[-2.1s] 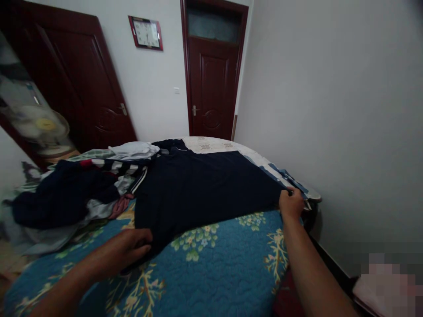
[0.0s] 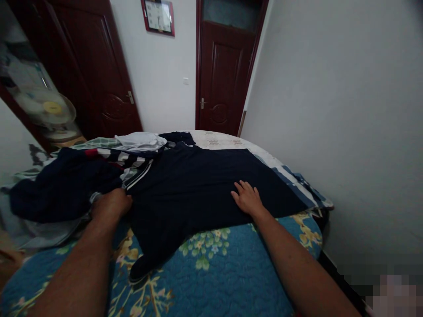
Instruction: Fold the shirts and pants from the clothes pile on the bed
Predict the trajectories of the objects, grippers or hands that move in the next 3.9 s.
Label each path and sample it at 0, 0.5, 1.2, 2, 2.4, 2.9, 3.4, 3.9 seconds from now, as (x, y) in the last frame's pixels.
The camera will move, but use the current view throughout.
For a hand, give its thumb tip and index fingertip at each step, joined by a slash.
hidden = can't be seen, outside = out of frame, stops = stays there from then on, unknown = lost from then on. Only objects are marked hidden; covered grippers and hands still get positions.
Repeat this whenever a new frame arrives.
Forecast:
left hand: (132, 197)/(123, 201) (184, 201)/(185, 188) (183, 234)/(183, 232) (191, 216)/(186, 194) (188, 224)/(182, 198) (212, 209)/(217, 202) (211, 203)/(202, 186) (209, 204)/(201, 187)
right hand: (233, 192)/(235, 184) (235, 191)/(237, 182) (214, 216)/(210, 201) (263, 209)/(268, 198) (276, 214)/(284, 205) (241, 196)/(238, 189) (223, 177)/(227, 171) (241, 161)/(247, 159)

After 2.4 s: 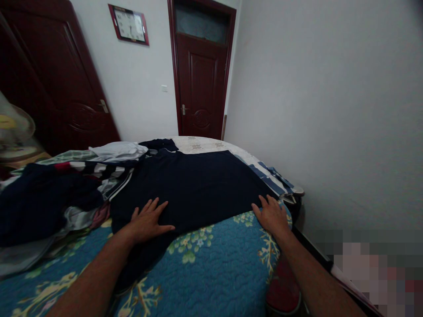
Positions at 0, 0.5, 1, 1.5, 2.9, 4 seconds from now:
left hand: (174, 227)/(167, 203) (196, 208)/(201, 202) (196, 204)/(187, 189) (194, 205)/(185, 191) (179, 191)/(170, 183) (171, 186)/(166, 176)
right hand: (254, 205)/(260, 197) (222, 193)/(220, 187) (206, 179)/(210, 173) (222, 162)/(228, 160) (221, 190)/(223, 182) (220, 186)/(223, 179)

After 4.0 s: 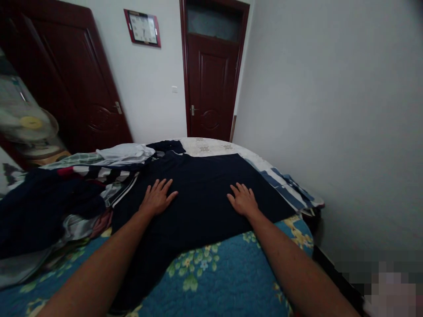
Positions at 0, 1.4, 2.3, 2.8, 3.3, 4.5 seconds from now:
left hand: (176, 192)/(171, 181) (201, 235)/(196, 208) (201, 234)/(195, 208) (199, 231)/(196, 206) (205, 191)/(202, 183) (193, 191)/(189, 183)
right hand: (228, 195)/(232, 186) (196, 207)/(196, 194) (217, 177)/(223, 172) (227, 188)/(233, 181) (223, 194)/(224, 186) (227, 197)/(228, 188)

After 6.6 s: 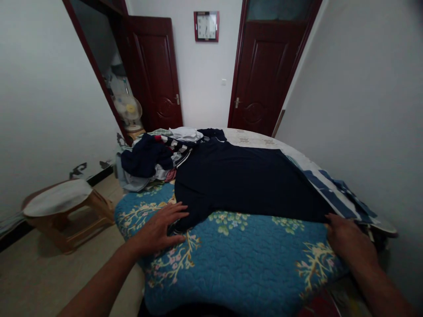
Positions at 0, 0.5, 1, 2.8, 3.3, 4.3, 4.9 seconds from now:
navy polo shirt with white trim: (238, 179) (241, 178) (241, 175) (239, 164) (237, 162) (236, 162) (237, 179)
left hand: (182, 235)/(189, 215) (184, 191)/(184, 187) (186, 181)/(186, 182) unknown
right hand: (329, 226)/(326, 216) (327, 219)/(327, 222) (324, 215)/(327, 219) (314, 161)/(309, 163) (289, 163)/(290, 159) (295, 181)/(292, 178) (314, 216)/(311, 211)

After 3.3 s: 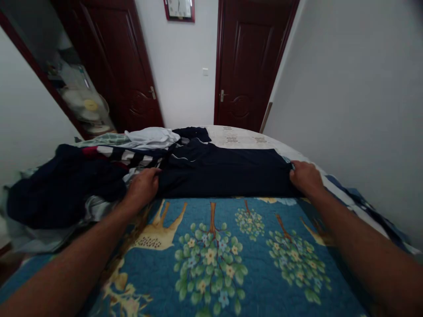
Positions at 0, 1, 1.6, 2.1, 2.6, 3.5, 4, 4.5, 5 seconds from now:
navy polo shirt with white trim: (225, 173) (224, 175) (226, 209) (220, 216) (224, 209) (217, 197) (223, 204) (225, 207) (227, 207)
left hand: (157, 177)/(161, 172) (140, 193)/(143, 188) (97, 250)/(102, 242) (92, 254)/(95, 242) (107, 233)/(104, 228) unknown
right hand: (291, 170)/(291, 164) (302, 196)/(297, 191) (341, 258)/(333, 247) unknown

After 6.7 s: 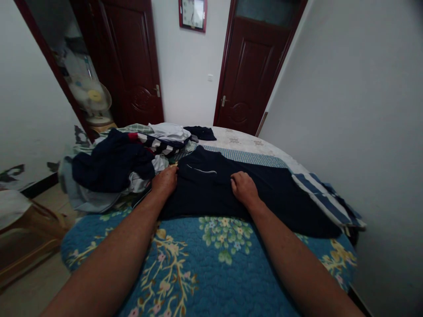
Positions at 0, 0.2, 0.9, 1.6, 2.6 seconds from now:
left hand: (176, 175)/(178, 171) (184, 174)/(184, 169) (174, 216)/(179, 217) (227, 207)/(226, 192) (216, 200)/(208, 183)
right hand: (231, 181)/(230, 180) (230, 187)/(228, 187) (250, 211)/(247, 212) (251, 200)/(249, 193) (272, 198)/(279, 191)

